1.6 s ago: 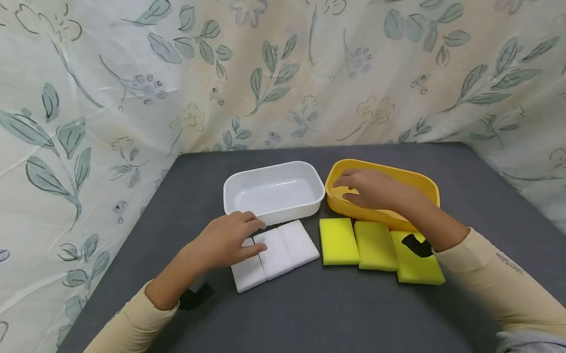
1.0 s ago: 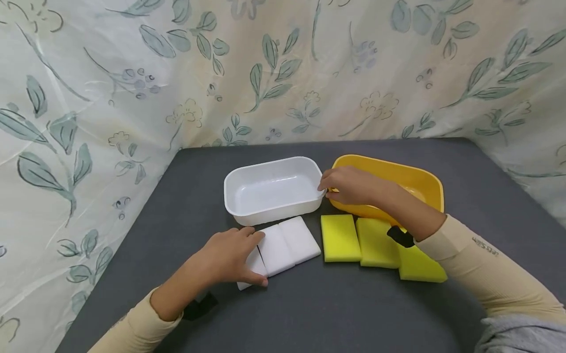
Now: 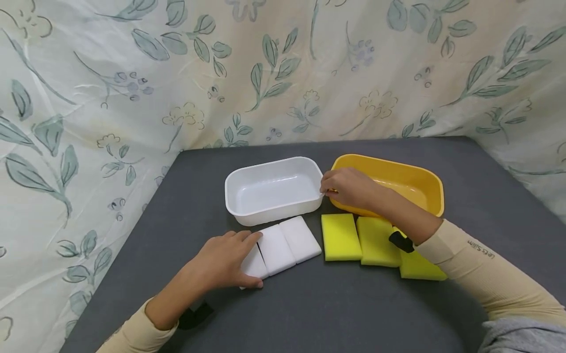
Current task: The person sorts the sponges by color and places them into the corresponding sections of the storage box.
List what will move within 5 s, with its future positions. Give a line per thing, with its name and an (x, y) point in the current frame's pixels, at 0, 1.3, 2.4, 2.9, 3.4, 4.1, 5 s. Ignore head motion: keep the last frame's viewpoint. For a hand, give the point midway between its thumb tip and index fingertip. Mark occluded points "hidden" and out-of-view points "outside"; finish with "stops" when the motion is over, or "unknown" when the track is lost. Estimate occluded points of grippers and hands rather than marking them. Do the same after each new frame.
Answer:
white sponge: (252, 265) (244, 237) (248, 216) (251, 212) (250, 206) (246, 200) (248, 200)
left hand: (262, 260) (254, 234) (249, 230) (254, 218) (257, 211) stops

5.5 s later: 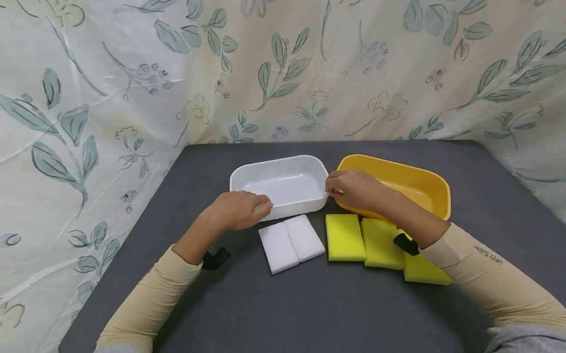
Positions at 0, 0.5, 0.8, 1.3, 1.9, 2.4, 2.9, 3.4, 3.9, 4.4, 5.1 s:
white sponge: (279, 248) (279, 248) (279, 248) (279, 248) (279, 248) (281, 247) (281, 248) (279, 245) (283, 234) (283, 221) (283, 214)
left hand: (271, 207) (271, 201) (271, 203) (273, 200) (280, 222) (283, 255) (282, 255) (279, 252) (285, 242) (285, 228) (286, 225)

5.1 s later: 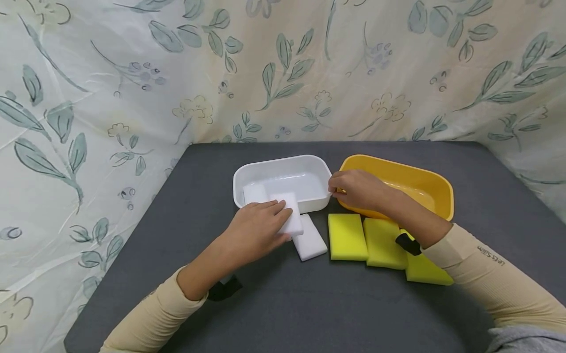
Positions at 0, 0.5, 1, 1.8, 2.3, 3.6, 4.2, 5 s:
white sponge: (287, 215) (291, 212) (292, 207) (291, 201) (291, 198) (286, 194) stops
left hand: (291, 227) (294, 224) (293, 219) (290, 212) (292, 204) (291, 194) (290, 194) (295, 197)

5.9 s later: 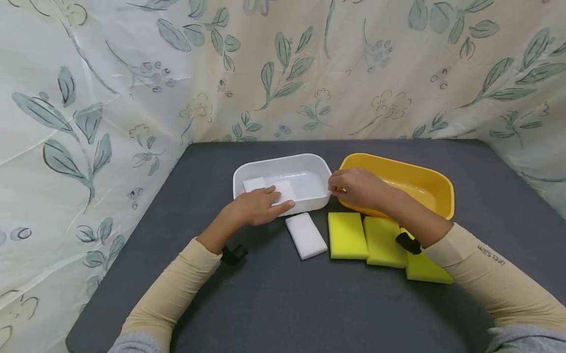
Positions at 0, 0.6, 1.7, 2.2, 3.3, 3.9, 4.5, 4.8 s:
white sponge: (307, 235) (307, 235) (311, 238) (312, 236) (317, 232) (318, 217) (318, 209) (317, 202)
left hand: (287, 199) (288, 202) (313, 233) (314, 243) (320, 242) (323, 227) (322, 219) (321, 214)

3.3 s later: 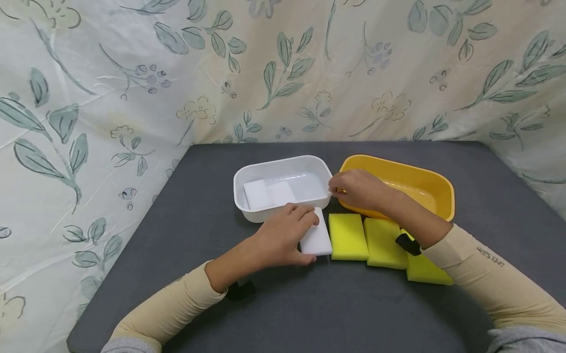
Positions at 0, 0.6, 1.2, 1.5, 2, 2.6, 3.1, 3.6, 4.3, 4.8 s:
white sponge: (316, 232) (317, 217) (317, 209) (317, 203) (316, 198) (316, 193) (316, 191) (314, 189) stops
left hand: (318, 242) (322, 227) (320, 219) (320, 214) (319, 207) (317, 199) (317, 197) (315, 193) (314, 202) (318, 197)

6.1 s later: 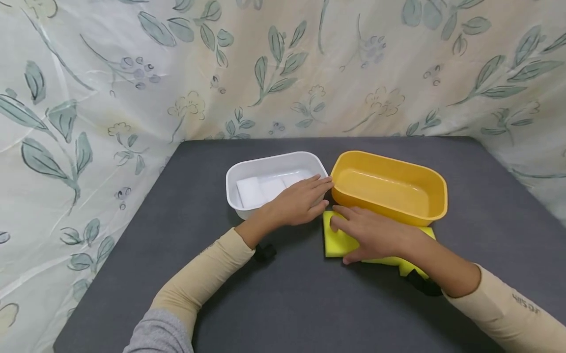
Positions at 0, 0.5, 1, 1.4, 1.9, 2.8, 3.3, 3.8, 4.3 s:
yellow sponge with green backing: (341, 235) (339, 230) (347, 214) (349, 204) (351, 197) (350, 192) (351, 189) stops
right hand: (342, 249) (338, 240) (347, 224) (350, 214) (351, 208) (350, 198) (351, 191) (353, 190) (357, 190)

